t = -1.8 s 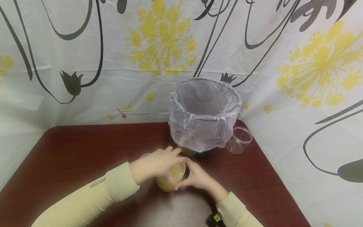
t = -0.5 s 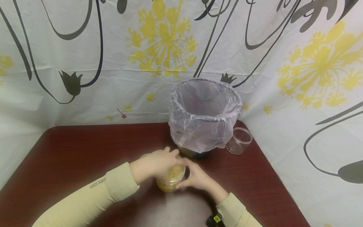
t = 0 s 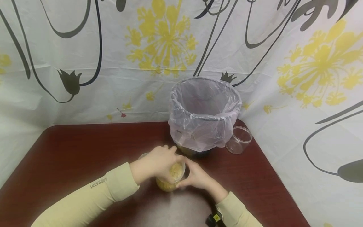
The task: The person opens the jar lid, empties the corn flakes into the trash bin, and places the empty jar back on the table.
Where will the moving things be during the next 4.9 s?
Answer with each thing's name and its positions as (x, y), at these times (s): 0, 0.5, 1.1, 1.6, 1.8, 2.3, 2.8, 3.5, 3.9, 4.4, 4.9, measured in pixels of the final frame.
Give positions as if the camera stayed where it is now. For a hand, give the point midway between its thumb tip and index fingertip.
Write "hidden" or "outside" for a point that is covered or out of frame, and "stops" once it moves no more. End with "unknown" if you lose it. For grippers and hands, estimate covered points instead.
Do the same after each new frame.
large translucent round lid: (171, 167) (170, 165) (161, 161) (151, 156) (146, 154) (133, 150) (121, 154) (117, 164) (117, 168) stops
left hand: (182, 173) (183, 165) (174, 161) (164, 157) (159, 155) (144, 149) (132, 152) (129, 161) (130, 164) stops

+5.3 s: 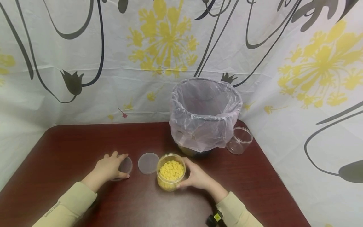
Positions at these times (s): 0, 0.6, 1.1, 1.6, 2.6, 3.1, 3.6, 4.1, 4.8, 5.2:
large clear plastic jar: (171, 172) (172, 173) (173, 173) (177, 171) (190, 160) (196, 157) (204, 150) (214, 144) (223, 134) (228, 127)
left hand: (131, 166) (131, 166) (131, 166) (140, 153) (161, 120) (171, 108) (180, 104) (187, 107) (188, 110) (188, 112)
right hand: (179, 172) (179, 173) (182, 174) (186, 172) (199, 162) (205, 158) (214, 153) (224, 147) (233, 138) (238, 132)

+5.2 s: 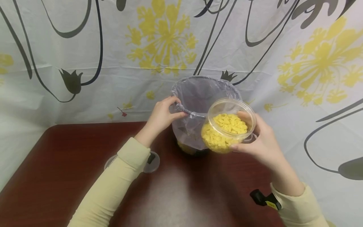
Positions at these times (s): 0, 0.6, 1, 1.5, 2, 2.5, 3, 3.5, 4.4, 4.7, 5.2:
large clear plastic jar: (228, 125) (237, 111) (243, 100) (248, 87) (248, 81) (245, 76) (244, 72) (242, 68) (240, 65) (239, 67) (239, 68)
right hand: (238, 130) (246, 117) (251, 105) (255, 93) (254, 87) (252, 80) (251, 76) (251, 71) (248, 68) stops

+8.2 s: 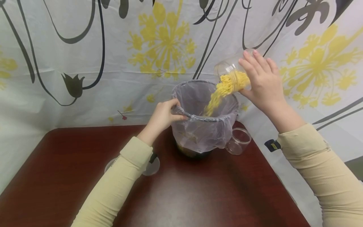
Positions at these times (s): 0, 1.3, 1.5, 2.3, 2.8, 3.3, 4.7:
large clear plastic jar: (237, 72) (235, 71) (234, 71) (232, 73) (231, 75) (230, 77) (231, 79)
right hand: (243, 75) (243, 75) (242, 76) (240, 77) (238, 78) (237, 78) (233, 81)

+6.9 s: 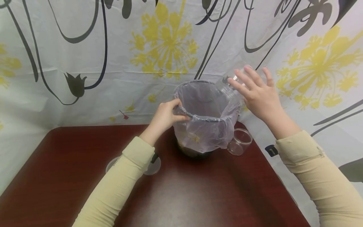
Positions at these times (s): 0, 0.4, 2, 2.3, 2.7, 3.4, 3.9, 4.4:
large clear plastic jar: (237, 86) (243, 84) (261, 89) (264, 93) (267, 100) (263, 117) (256, 132) (250, 142)
right hand: (241, 85) (249, 83) (268, 89) (269, 95) (274, 101) (270, 119) (263, 133) (258, 144)

